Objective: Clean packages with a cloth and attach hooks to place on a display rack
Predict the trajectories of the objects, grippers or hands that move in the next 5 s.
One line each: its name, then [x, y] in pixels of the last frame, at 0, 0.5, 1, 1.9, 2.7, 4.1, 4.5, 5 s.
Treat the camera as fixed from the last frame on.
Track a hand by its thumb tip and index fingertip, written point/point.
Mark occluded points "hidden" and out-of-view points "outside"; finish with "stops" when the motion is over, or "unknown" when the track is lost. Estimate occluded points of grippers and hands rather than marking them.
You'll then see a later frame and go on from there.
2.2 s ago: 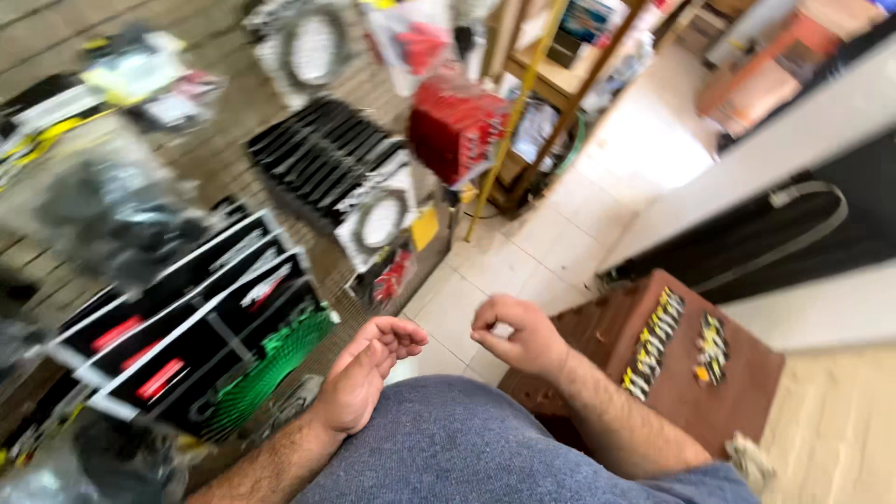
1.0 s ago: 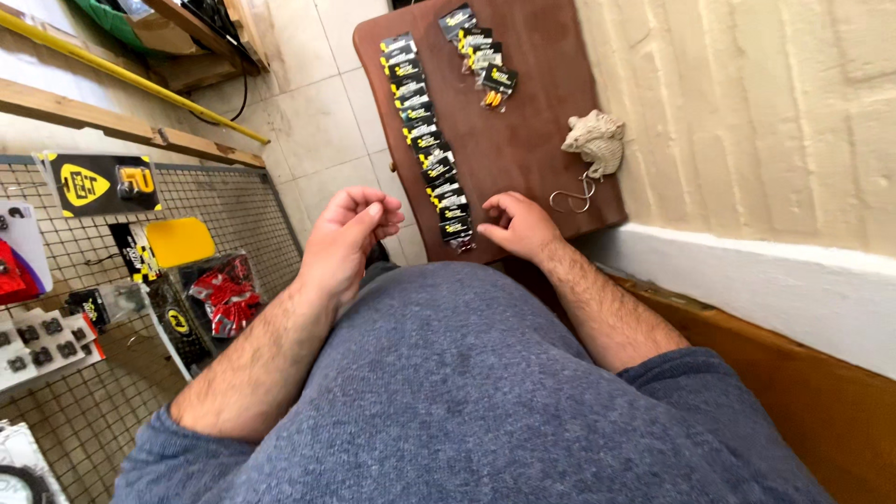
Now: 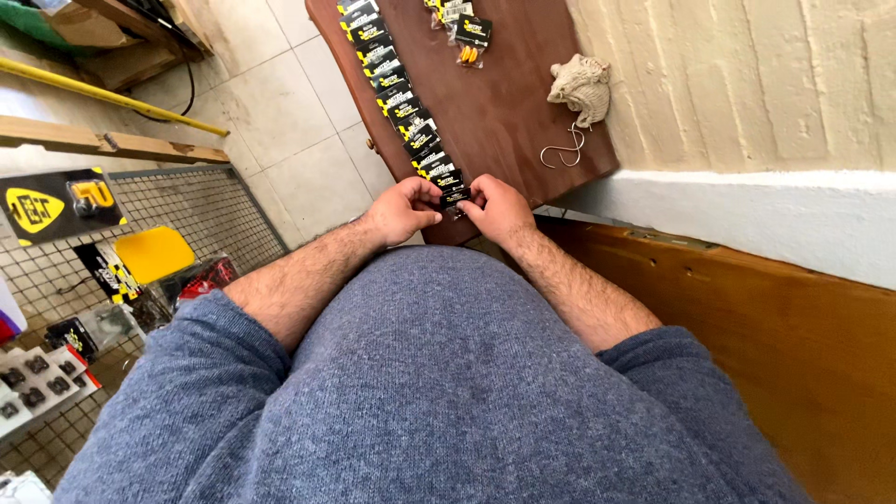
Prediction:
black packet of small silver bulbs: [454, 202] [454, 202] [459, 197] [459, 196] [360, 193] [432, 161] hidden hidden
black packet of amber bulbs: [472, 39] [472, 39] [472, 39] [472, 39] [473, 34] [457, 191] [446, 206] [392, 202]
left hand: [438, 218]/[439, 193] [438, 209]/[430, 190] [438, 203]/[432, 196] [449, 202]/[446, 197] [351, 200]/[349, 192] [427, 177]/[437, 172] [440, 205]/[444, 188] [379, 197]/[381, 179]
right hand: [463, 208]/[471, 197] [467, 196]/[472, 193] [473, 190]/[470, 188] [471, 205]/[473, 198] [471, 36]/[502, 7] [469, 181]/[474, 167] [457, 191]/[471, 173] [516, 164]/[516, 158]

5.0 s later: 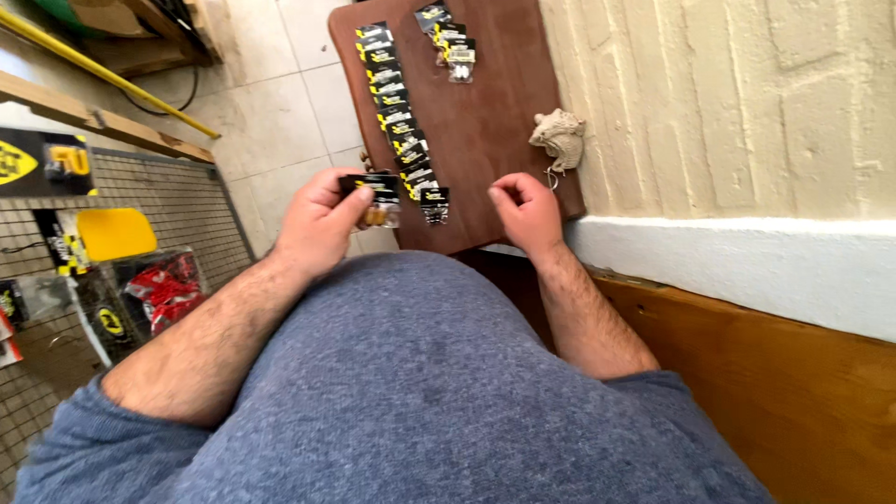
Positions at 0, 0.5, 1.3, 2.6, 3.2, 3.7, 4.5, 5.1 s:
metal S-shaped hook: [534, 191] [534, 191] [523, 191] [498, 200] [458, 178] [445, 200] [460, 206] [440, 215]
black packet of amber bulbs: [377, 197] [371, 193] [362, 196] [385, 192] [409, 215] [406, 224] [430, 205] hidden
left hand: [365, 193]/[369, 178] [364, 191]/[366, 178] [360, 184]/[370, 171] [388, 194]/[397, 170] [401, 220]/[427, 171] [399, 226]/[425, 179] [406, 223]/[402, 170] [408, 223]/[404, 192]
right hand: [493, 190]/[494, 185] [530, 197]/[547, 179] [507, 219]/[514, 211] [510, 203]/[505, 188] [471, 189]/[482, 184] [448, 227]/[464, 230] [479, 217]/[506, 217] [443, 234]/[471, 237]

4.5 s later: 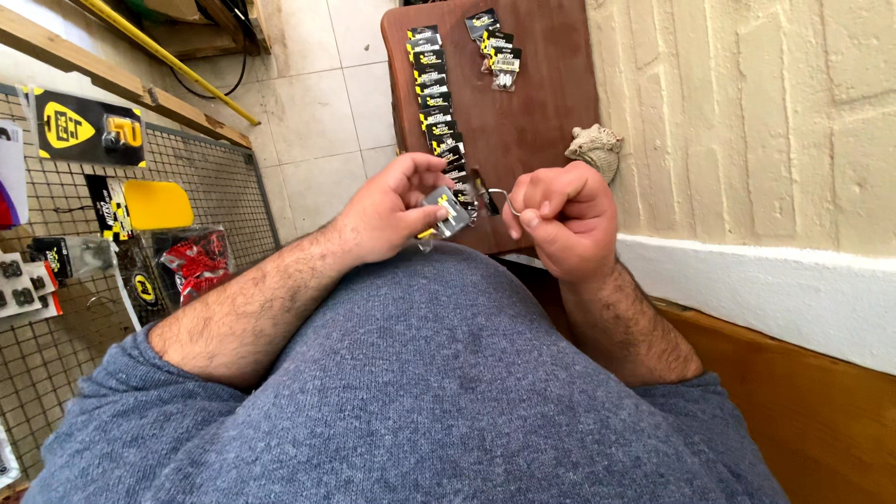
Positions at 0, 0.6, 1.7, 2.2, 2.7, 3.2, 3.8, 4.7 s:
metal S-shaped hook: [507, 200] [486, 207] [468, 202] [390, 166] [359, 188] [314, 183] [273, 174] [282, 187]
black packet of small silver bulbs: [444, 216] [447, 216] [456, 229] [403, 218] [376, 237] [335, 232] [307, 214] hidden
black packet of amber bulbs: [484, 193] hidden hidden hidden hidden [355, 219] [319, 200] hidden
black packet of small silver bulbs: [464, 205] [464, 205] [464, 205] [464, 205] [464, 205] [464, 205] [473, 207] [341, 232]
left hand: [443, 216]/[445, 164] [446, 215]/[446, 185] [460, 203]/[464, 202] [404, 186]/[409, 178] [362, 189]/[371, 179] [321, 187]/[321, 181] [279, 174]/[279, 168] [297, 193]/[295, 195]
right hand: [523, 213]/[550, 216] [485, 228]/[512, 233] [468, 210]/[489, 198] [420, 249]/[426, 206] [378, 232]/[394, 230] [472, 187]/[476, 172] [468, 221]/[484, 204] [354, 245]/[331, 211]

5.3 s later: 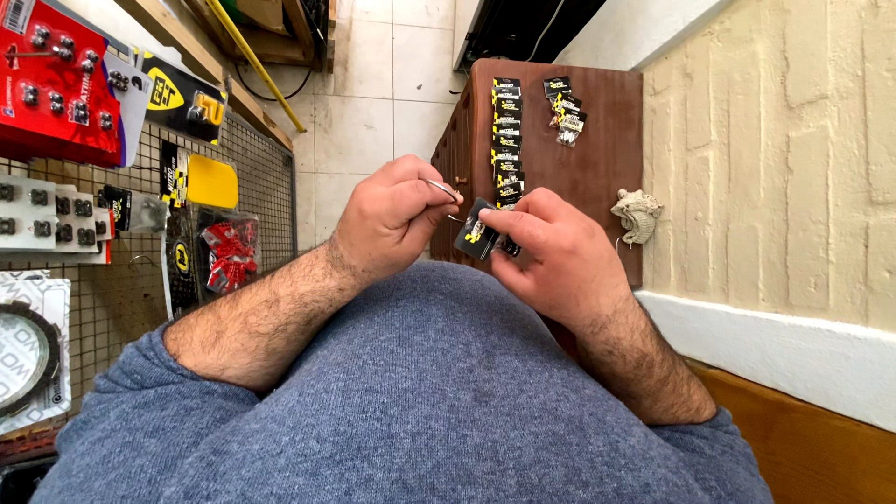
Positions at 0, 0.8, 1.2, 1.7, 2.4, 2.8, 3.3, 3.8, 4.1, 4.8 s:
metal S-shaped hook: [442, 190] [434, 180] [394, 176] [376, 177] [423, 209] [433, 219] [448, 237] [423, 200] [394, 194] [385, 187]
black packet of small silver bulbs: [483, 232] [459, 250] [420, 229] [413, 225] hidden hidden hidden hidden hidden hidden
black and yellow barcode packet: [512, 218] [512, 218] [512, 218] [512, 232] [470, 258] [471, 264] [475, 272] [452, 262] [430, 248] [424, 238]
left hand: [456, 199]/[454, 203] [442, 192]/[439, 195] [401, 179]/[403, 178] [381, 179]/[385, 177] [435, 216]/[432, 218] [443, 223]/[438, 229] [455, 241]/[451, 243] [430, 209]/[430, 216] [402, 198]/[405, 200] [398, 197]/[397, 198]
right hand: [497, 251]/[483, 220] [463, 281]/[461, 232] [522, 244]/[533, 228] [506, 245]/[517, 228] [481, 265]/[460, 238] [482, 273]/[462, 245] [489, 288]/[471, 259] [455, 303]/[451, 247] [526, 221]/[535, 203] [507, 234]/[523, 217]

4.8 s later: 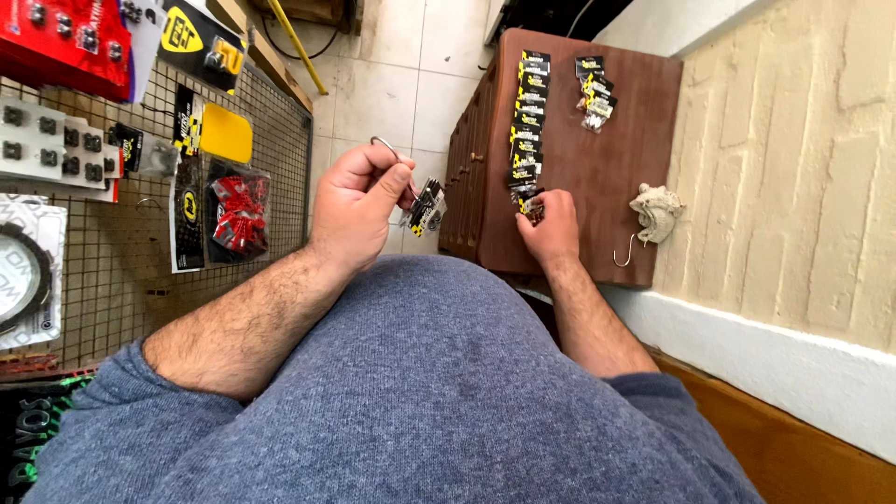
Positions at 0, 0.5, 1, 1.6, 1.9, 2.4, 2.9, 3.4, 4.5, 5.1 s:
metal S-shaped hook: [393, 154] [432, 175] [452, 197] [416, 169] [395, 169] [399, 163] [432, 177] [438, 188] [385, 166] [407, 160]
barcode packet of amber bulbs: [528, 203] [485, 253] [486, 284] [453, 241] [447, 221] [443, 212] hidden hidden hidden hidden
black and yellow bulb packet: [525, 175] [525, 175] [525, 175] [525, 175] [525, 175] [534, 186] hidden hidden [460, 202] [446, 202]
left hand: [405, 166]/[405, 167] [446, 184]/[440, 187] [455, 202]/[453, 207] [429, 182]/[425, 186] [409, 176]/[409, 175] [411, 173]/[409, 173] [444, 183]/[440, 186] [447, 193]/[441, 199] [397, 171]/[398, 170] [420, 170]/[417, 173]
right hand: [519, 220]/[538, 204] [468, 250]/[476, 206] [479, 264]/[478, 224] [494, 228]/[509, 195] [512, 203]/[538, 180] [512, 197]/[535, 180] [465, 252]/[477, 200] [476, 258]/[469, 223] [504, 182]/[537, 166] [505, 196]/[533, 168]

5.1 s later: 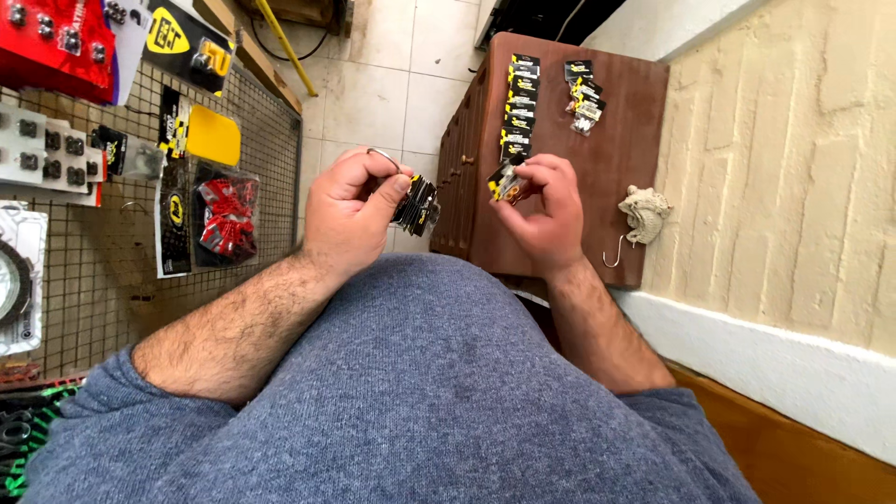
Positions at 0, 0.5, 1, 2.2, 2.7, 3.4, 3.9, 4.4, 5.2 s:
metal S-shaped hook: [393, 164] [433, 193] [435, 204] [460, 215] [408, 182] [371, 173] [390, 163] [413, 177] [420, 193]
barcode packet of amber bulbs: [507, 183] [466, 240] [460, 253] [459, 266] [439, 236] [418, 219] [424, 209] hidden hidden
black packet of amber bulbs: [515, 146] [515, 146] [515, 146] [515, 146] [515, 146] [514, 159] [494, 193] [452, 224] [449, 243]
left hand: [407, 173]/[403, 177] [443, 200]/[440, 207] [443, 210]/[437, 216] [460, 229]/[453, 225] [423, 193]/[421, 197] [383, 180]/[387, 182] [398, 172]/[398, 176] [424, 186]/[420, 192] [427, 206]/[426, 208]
right hand: [492, 199]/[520, 171] [467, 254]/[474, 219] [466, 260]/[464, 237] [457, 284]/[465, 253] [523, 202]/[540, 172] [499, 171]/[520, 160] [485, 221]/[501, 182] [447, 250]/[452, 207] [450, 270]/[448, 236]

